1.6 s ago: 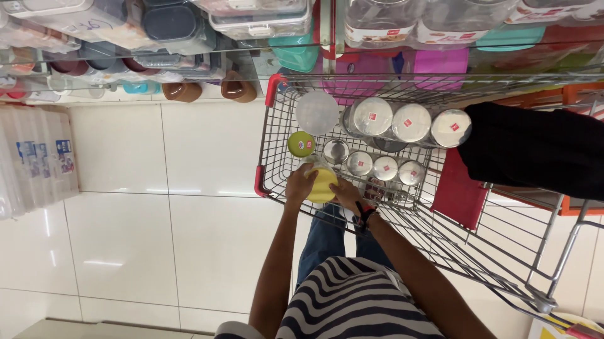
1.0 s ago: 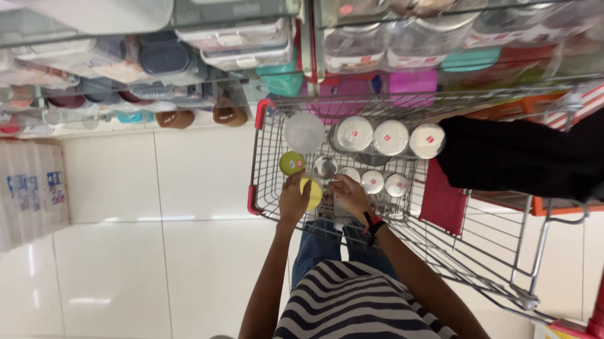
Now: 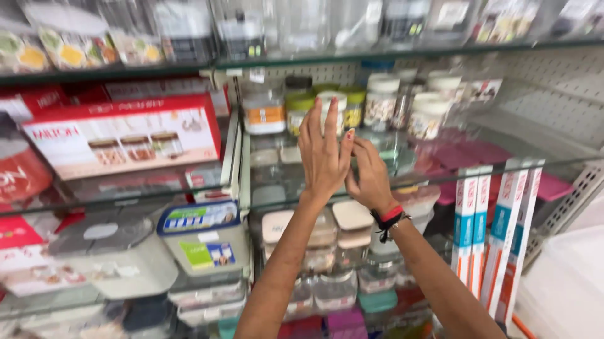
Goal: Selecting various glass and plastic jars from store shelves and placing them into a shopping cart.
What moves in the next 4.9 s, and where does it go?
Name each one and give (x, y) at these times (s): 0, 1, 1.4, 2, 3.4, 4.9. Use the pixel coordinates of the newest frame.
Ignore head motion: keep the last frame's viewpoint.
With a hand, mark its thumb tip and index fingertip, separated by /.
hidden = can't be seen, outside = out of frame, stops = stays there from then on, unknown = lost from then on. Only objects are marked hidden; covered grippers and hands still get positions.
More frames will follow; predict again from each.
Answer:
small clear jar with white lid: (330, 111) (332, 123) (340, 129) (339, 278) outside hidden
left hand: (350, 134)/(334, 102) (319, 117)/(316, 130) (327, 121)/(324, 133) (321, 303)/(308, 265) outside (406, 149)/(382, 117)
right hand: (348, 165)/(349, 141) (342, 133)/(349, 124) (340, 141)/(348, 130) (350, 306)/(364, 261) outside (439, 157)/(445, 131)

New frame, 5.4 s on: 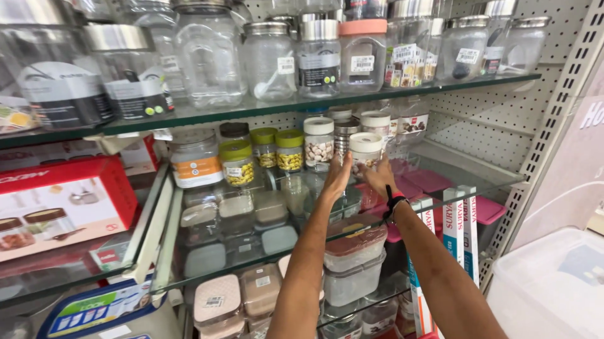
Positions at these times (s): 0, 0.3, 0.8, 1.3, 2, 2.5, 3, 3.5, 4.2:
small clear jar with white lid: (365, 153) (360, 165) (359, 209) outside outside outside outside outside hidden
left hand: (351, 155)/(340, 150) (343, 154)/(343, 155) (348, 235)/(329, 201) outside outside outside outside outside outside
right hand: (360, 165)/(385, 150) (370, 160)/(386, 161) (369, 230)/(375, 206) outside outside outside outside outside outside

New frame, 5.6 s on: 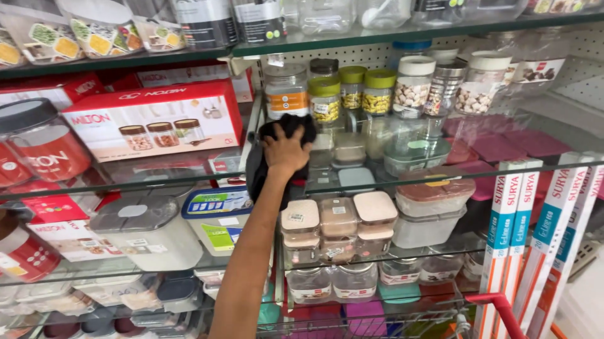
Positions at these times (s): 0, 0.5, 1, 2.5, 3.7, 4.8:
black cloth with red trim: (281, 146) (356, 153) (276, 175) (393, 165) (487, 142) (599, 153)
left hand: (310, 145)/(301, 126) (384, 145)/(372, 129) (314, 166)/(305, 146) (438, 162)/(433, 141) (537, 145)/(536, 129) outside

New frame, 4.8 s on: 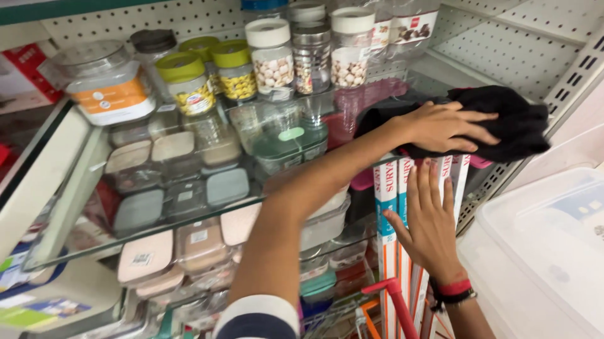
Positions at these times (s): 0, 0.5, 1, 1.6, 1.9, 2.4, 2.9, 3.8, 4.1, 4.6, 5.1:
black cloth with red trim: (467, 124) (307, 168) (119, 222) (189, 174) (153, 146) (126, 177) (97, 225) outside outside outside outside
left hand: (474, 151)/(494, 139) (295, 198)/(323, 199) (112, 254)/(138, 238) (221, 185)/(226, 164) (195, 144)/(193, 126) (146, 155)/(137, 148) (134, 206)/(124, 185) outside outside outside outside
right hand: (386, 208)/(419, 167) (347, 242)/(348, 216) (305, 226)/(304, 189) (302, 218)/(294, 178) (302, 217)/(296, 177) (302, 218)/(298, 177) (301, 221)/(298, 176) outside/(293, 330) outside outside outside

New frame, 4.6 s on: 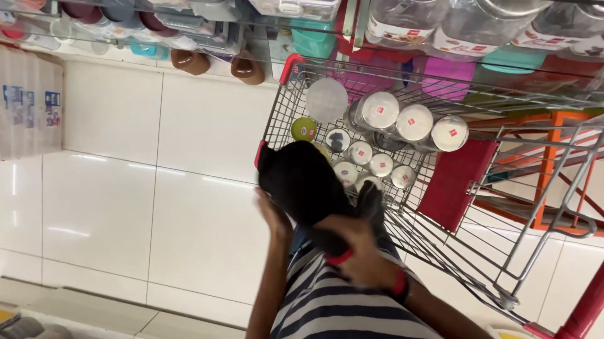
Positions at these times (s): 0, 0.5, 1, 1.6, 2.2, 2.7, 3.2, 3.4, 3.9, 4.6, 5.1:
large clear jar with yellow lid: (322, 152) (317, 150) (316, 158) (334, 156) (391, 172) (432, 165) (404, 195) (398, 204) (409, 212) (414, 207) (399, 236)
black cloth with red trim: (307, 191) (265, 165) (251, 189) (261, 169) (324, 181) (384, 175) (346, 184) (370, 162) (426, 168) (368, 187) (413, 171)
left hand: (257, 186)/(278, 177) (247, 175)/(268, 162) (243, 179)/(255, 168) (273, 184)/(279, 177) (334, 195)/(333, 184) (389, 220)/(396, 202) (342, 165)/(345, 153) (358, 143)/(364, 140) (394, 206)/(403, 192) (357, 221)/(350, 222) (400, 208)/(404, 187)
right hand: (328, 245)/(320, 224) (334, 160)/(328, 148) (325, 180)/(314, 146) (337, 189)/(381, 139) (387, 192)/(406, 159) (435, 183)/(439, 169) (431, 192)/(424, 159) (406, 214)/(409, 169) (373, 220)/(414, 177) (381, 228)/(427, 179) (364, 243)/(396, 196)

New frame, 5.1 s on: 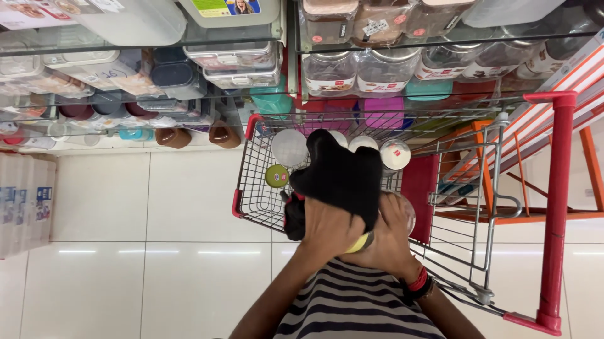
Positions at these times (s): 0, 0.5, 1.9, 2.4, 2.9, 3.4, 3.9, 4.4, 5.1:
large clear jar with yellow lid: (362, 235) (367, 210) (376, 179) (362, 199) (363, 186) (361, 196) outside outside outside
black cloth with red trim: (338, 179) (327, 189) (305, 189) (316, 196) (339, 247) (323, 244) (323, 244) hidden hidden
left hand: (361, 209)/(361, 188) (336, 221)/(341, 201) (349, 216)/(345, 201) (338, 174)/(338, 169) (311, 201)/(323, 206) (359, 245)/(330, 180) (392, 81)/outside outside outside
right hand: (339, 248)/(356, 198) (345, 235)/(376, 178) (401, 184)/(392, 178) (373, 200)/(395, 175) (374, 205)/(406, 159) (367, 197)/(384, 152) (402, 76)/outside outside outside

